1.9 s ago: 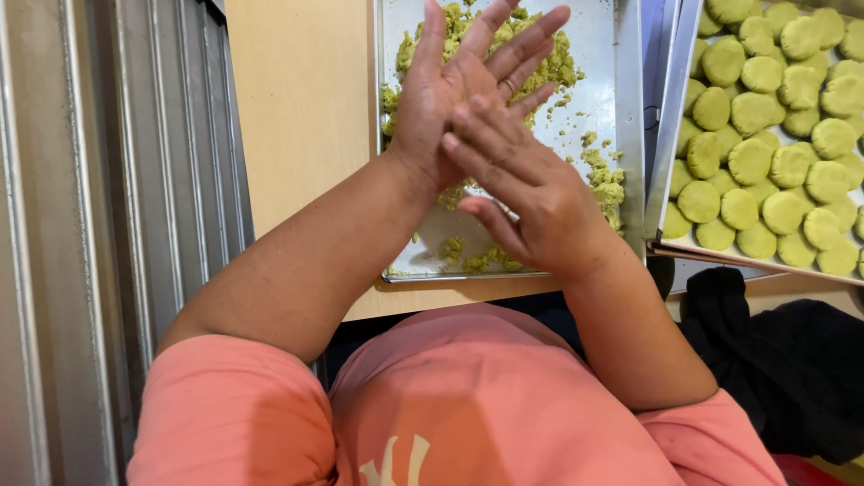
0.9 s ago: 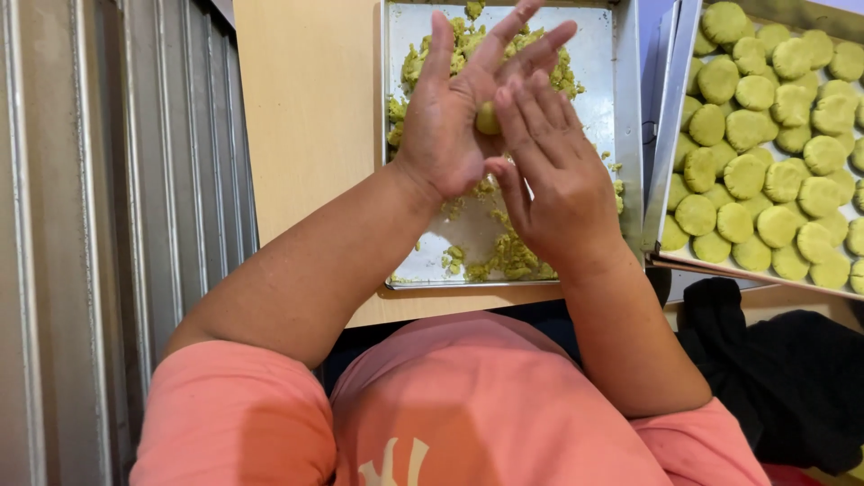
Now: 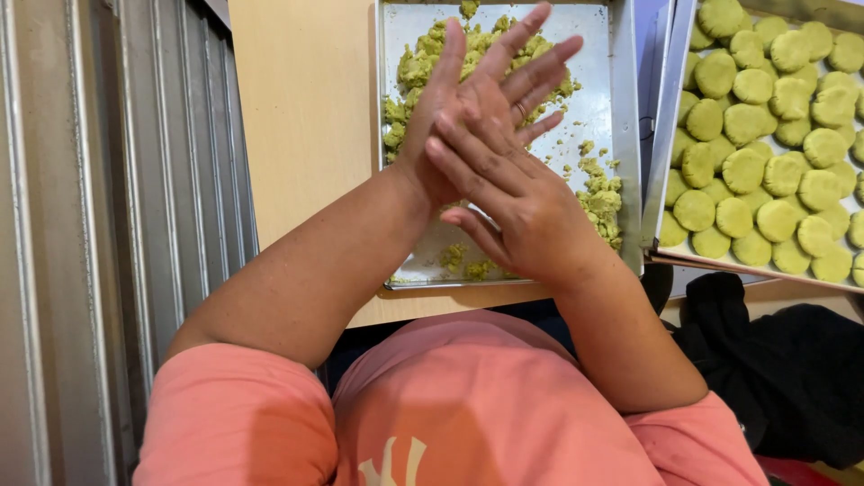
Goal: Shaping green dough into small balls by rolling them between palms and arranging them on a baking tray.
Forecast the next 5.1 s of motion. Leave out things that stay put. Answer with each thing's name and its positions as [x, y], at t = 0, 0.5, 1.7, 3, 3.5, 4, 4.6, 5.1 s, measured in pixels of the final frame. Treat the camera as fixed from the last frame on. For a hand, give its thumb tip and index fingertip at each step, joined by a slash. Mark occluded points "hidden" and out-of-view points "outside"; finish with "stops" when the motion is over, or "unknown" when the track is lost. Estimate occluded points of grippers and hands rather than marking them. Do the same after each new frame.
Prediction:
green dough piece: [480, 119] [489, 118] [478, 129] hidden [502, 123] [473, 135] [501, 119] [473, 136]
left hand: [445, 25]/[544, 9] [437, 25]/[548, 8] [419, 20]/outside [456, 30]/[565, 19] [438, 23]/[544, 4] [444, 29]/[546, 10] [456, 24]/[562, 16] [449, 28]/[554, 9]
right hand: [442, 211]/[430, 147] [484, 159]/[496, 89] [478, 205]/[479, 135] [451, 198]/[468, 123] [504, 172]/[518, 112] [458, 228]/[449, 164] [481, 184]/[504, 112] [460, 234]/[445, 172]

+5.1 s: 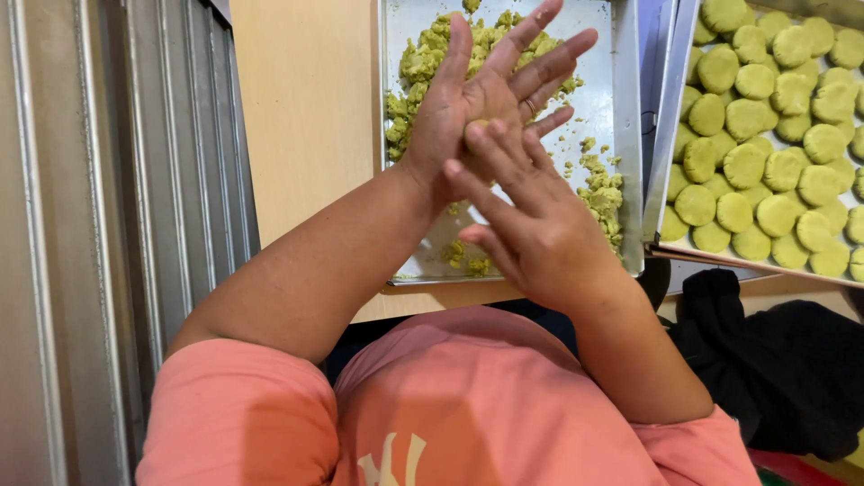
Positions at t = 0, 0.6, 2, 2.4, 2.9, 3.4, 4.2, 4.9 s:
green dough piece: [477, 131] [497, 114] [481, 128] [478, 130] [474, 132] [477, 138] [485, 144] [500, 151]
left hand: [453, 21]/[558, 3] [443, 16]/outside [446, 17]/[561, 4] [452, 25]/[565, 10] [441, 15]/[558, 6] [444, 16]/[568, 3] [448, 17]/[574, 12] [464, 24]/[585, 14]
right hand: [463, 230]/[449, 168] [491, 173]/[516, 104] [487, 195]/[491, 123] [466, 189]/[475, 122] [479, 188]/[483, 122] [489, 184]/[494, 112] [494, 186]/[516, 108] [511, 165]/[524, 111]

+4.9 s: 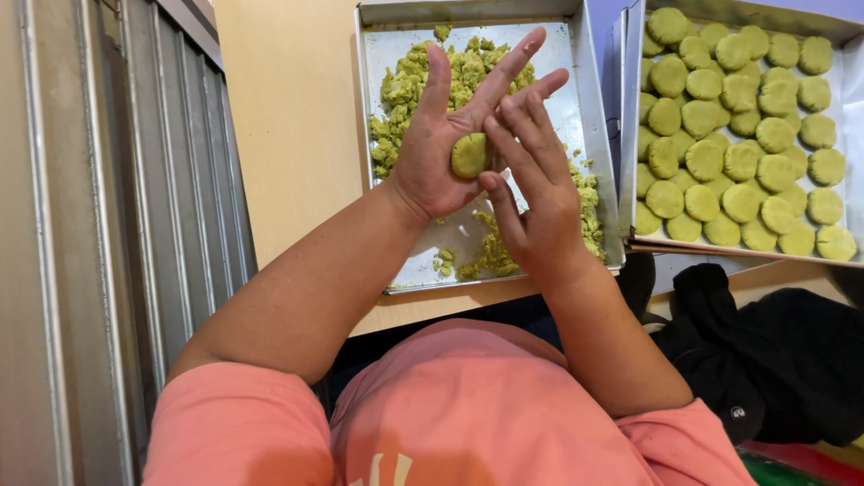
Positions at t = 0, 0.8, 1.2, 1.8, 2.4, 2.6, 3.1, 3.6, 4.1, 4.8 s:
green dough piece: [471, 155] [553, 154] [852, 167] [814, 183] stops
green dough piece: hidden hidden hidden hidden hidden hidden hidden [502, 197] [507, 189] [513, 177]
left hand: [431, 50]/[538, 35] [421, 51]/[527, 27] [394, 45]/[479, 21] [384, 60]/[424, 9] [406, 63]/[447, 10] [406, 63]/[452, 12] [405, 61]/[452, 13] [408, 59]/[453, 13] stops
right hand: [486, 171]/[492, 122] [566, 166]/[584, 138] outside [655, 117]/[633, 89] [532, 166]/[478, 111] [522, 158]/[481, 119] [505, 164]/[486, 144] [533, 198]/[504, 191] [545, 145]/[502, 97] [541, 192]/[517, 170]

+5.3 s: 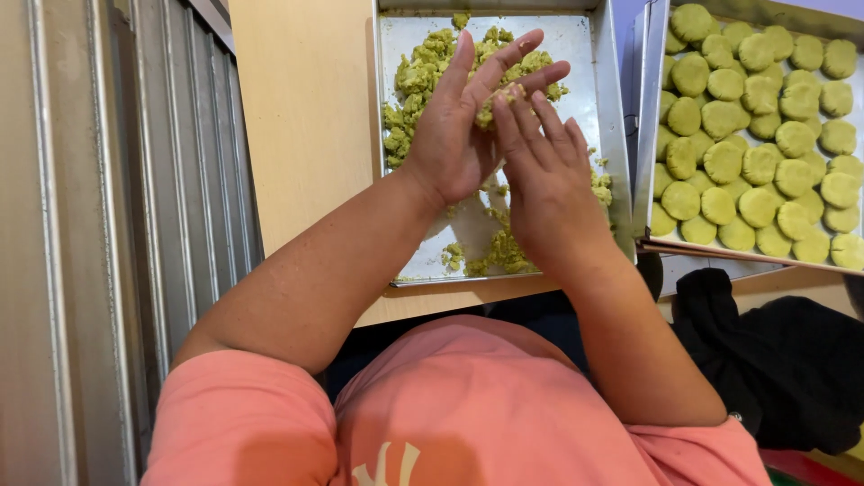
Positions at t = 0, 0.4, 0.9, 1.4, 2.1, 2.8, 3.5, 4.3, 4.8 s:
green dough piece: [489, 115] [488, 114] [493, 130] [496, 126] [520, 123] [487, 143] [484, 149] hidden hidden
left hand: [464, 38]/[541, 34] [466, 47]/[523, 44] [489, 36]/[567, 42] [489, 35]/[564, 37] [478, 34]/[574, 40] [476, 34]/[570, 41] [461, 34]/[555, 31] [458, 31]/[555, 28] [443, 21]/[547, 8]
right hand: [525, 165]/[498, 107] [517, 181]/[471, 145] [526, 125]/[516, 106] [553, 124]/[550, 121] [534, 132]/[528, 108] [504, 143]/[492, 125] [498, 156]/[487, 136] [469, 175]/[473, 113] [480, 165]/[484, 104]

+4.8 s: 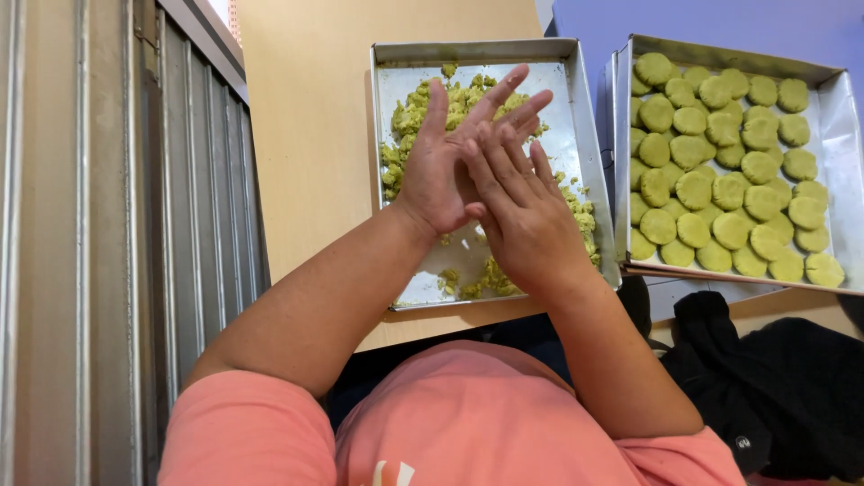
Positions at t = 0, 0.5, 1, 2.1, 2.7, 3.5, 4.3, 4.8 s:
green dough piece: hidden [460, 168] hidden [453, 174] [478, 161] [482, 160] [467, 164] [474, 162]
left hand: [433, 83]/[522, 70] [428, 81]/[512, 65] [443, 87]/[529, 82] [429, 84]/[511, 71] [425, 84]/[509, 72] [422, 82]/[505, 66] [419, 79]/[500, 61] [441, 86]/[520, 76]
right hand: [470, 204]/[471, 150] [462, 227]/[458, 176] [448, 237]/[443, 183] [450, 248]/[438, 191] [481, 211]/[484, 153] [484, 215]/[483, 160] [471, 234]/[463, 174] [448, 247]/[441, 180]

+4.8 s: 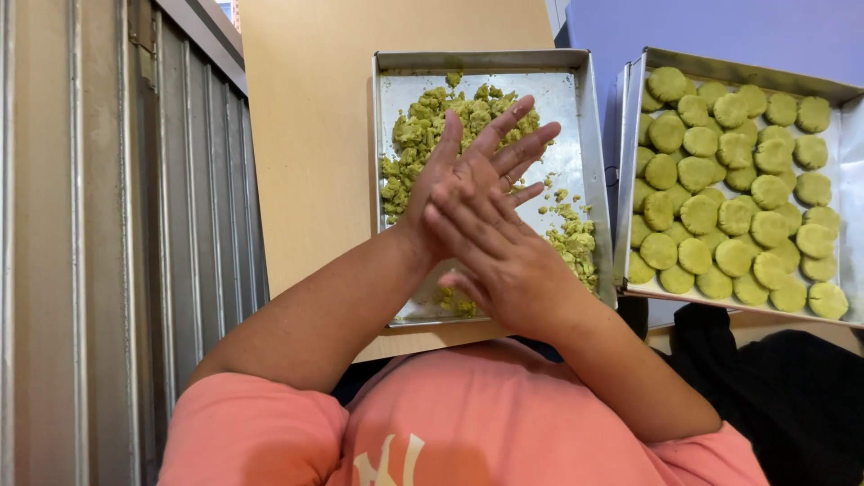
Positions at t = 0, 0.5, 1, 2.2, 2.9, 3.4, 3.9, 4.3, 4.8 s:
green dough piece: [474, 185] [482, 182] [479, 191] [467, 194] [461, 192] [467, 195] stops
right hand: [444, 270]/[439, 205] [474, 233]/[484, 169] [479, 243]/[482, 188] [493, 233]/[496, 171] [468, 238]/[458, 192] [498, 229]/[486, 175] [474, 234]/[466, 189] [472, 241]/[459, 196] [480, 242]/[467, 192]

